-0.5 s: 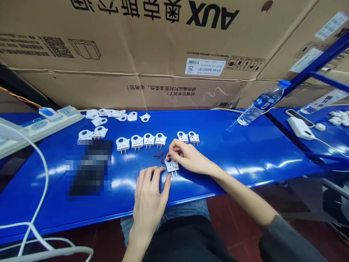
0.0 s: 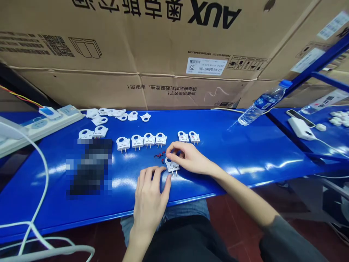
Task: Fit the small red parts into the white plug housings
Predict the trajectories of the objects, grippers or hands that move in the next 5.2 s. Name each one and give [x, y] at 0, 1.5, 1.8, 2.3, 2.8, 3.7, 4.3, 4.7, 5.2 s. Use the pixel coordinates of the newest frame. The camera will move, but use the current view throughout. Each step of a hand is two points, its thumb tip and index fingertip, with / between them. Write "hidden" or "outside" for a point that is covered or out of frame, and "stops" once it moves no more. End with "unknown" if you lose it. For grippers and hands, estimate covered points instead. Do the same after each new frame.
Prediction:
white plug housing: [172, 165] [173, 164] [172, 163] [172, 164] [174, 164] [173, 160] [175, 143] [172, 138] [172, 138]
right hand: [168, 155]/[168, 158] [171, 159]/[168, 160] [173, 157]/[169, 160] [173, 160]/[170, 162] [173, 170]/[169, 164] [175, 165]/[170, 159] [178, 147]/[177, 145] [176, 142]/[174, 140] [165, 143]/[163, 142]

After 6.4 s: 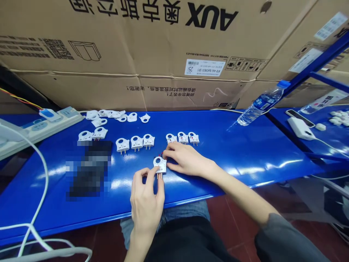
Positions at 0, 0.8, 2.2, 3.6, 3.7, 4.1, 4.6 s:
white plug housing: [160, 165] [169, 167] [167, 168] [167, 168] [166, 167] [165, 166] [160, 144]
small red part: hidden [162, 156] [164, 163] [165, 165] hidden hidden hidden
left hand: [159, 176]/[159, 168] [167, 176]/[166, 171] [165, 176]/[163, 175] stops
right hand: [167, 162]/[164, 160] [165, 156]/[162, 156] [164, 166]/[167, 166] [168, 166]/[168, 166] [167, 171]/[170, 168] [171, 171]/[171, 170] [164, 149]/[164, 147]

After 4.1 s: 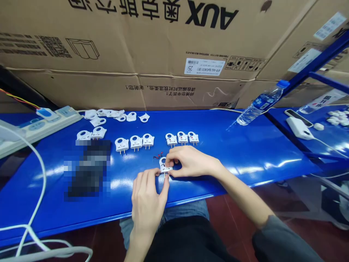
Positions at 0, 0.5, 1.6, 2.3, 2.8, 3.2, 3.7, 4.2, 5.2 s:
white plug housing: [165, 166] [160, 143] [158, 139] stops
white plug housing: [148, 140] [148, 140] [148, 150] [144, 165] [144, 166] [144, 165] [147, 156] [147, 153] [146, 161]
left hand: [166, 175]/[162, 174] [165, 176]/[163, 173] [153, 175]/[146, 165] [144, 173]/[143, 167] [143, 174]/[143, 168] [144, 172]/[143, 168] [147, 163]/[145, 159] [144, 163]/[140, 159] [147, 168]/[141, 157]
right hand: [171, 171]/[171, 170] [164, 149]/[164, 147] [151, 153]/[153, 151] [165, 153]/[161, 152] [158, 162]/[157, 161] [163, 147]/[162, 146] [163, 146]/[161, 147] [149, 150]/[147, 148] [146, 157]/[141, 155]

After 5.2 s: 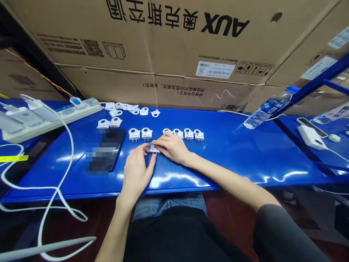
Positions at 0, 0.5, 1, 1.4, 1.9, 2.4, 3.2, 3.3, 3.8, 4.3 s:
white plug housing: [154, 148] [155, 148] [156, 146] [157, 139] [156, 131] stops
white plug housing: [147, 133] [147, 133] [147, 133] [147, 133] [145, 136] [144, 139] [162, 153] [163, 153] [164, 152] [153, 152]
left hand: [154, 154]/[150, 145] [154, 153]/[150, 145] [153, 152]/[153, 146] [157, 143]/[158, 143] [156, 133]/[156, 135] [144, 142]/[144, 141] [159, 158]/[162, 153] [160, 158]/[162, 153] [161, 157]/[162, 152] [153, 159]/[152, 155]
right hand: [155, 145]/[150, 143] [154, 146]/[151, 145] [165, 148]/[162, 148] [167, 154]/[165, 153] [166, 151]/[167, 152] [165, 147]/[164, 147] [162, 149]/[161, 150] [161, 149]/[161, 151] [167, 143]/[164, 146] [166, 151]/[161, 145]

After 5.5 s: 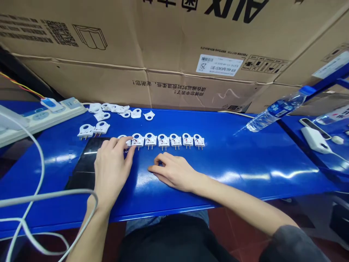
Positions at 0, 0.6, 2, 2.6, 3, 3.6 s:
white plug housing: [123, 140] [130, 163] [159, 168] [158, 168] [146, 168] [117, 149]
left hand: [134, 145]/[132, 138] [130, 173]/[129, 165] [159, 175]/[151, 167] [158, 175]/[153, 169] [146, 177]/[144, 173] [121, 153]/[118, 153]
right hand: [153, 173]/[149, 170] [156, 167]/[153, 165] [156, 165]/[161, 163] [160, 164]/[158, 163] [164, 168]/[160, 164] [178, 178]/[174, 168]

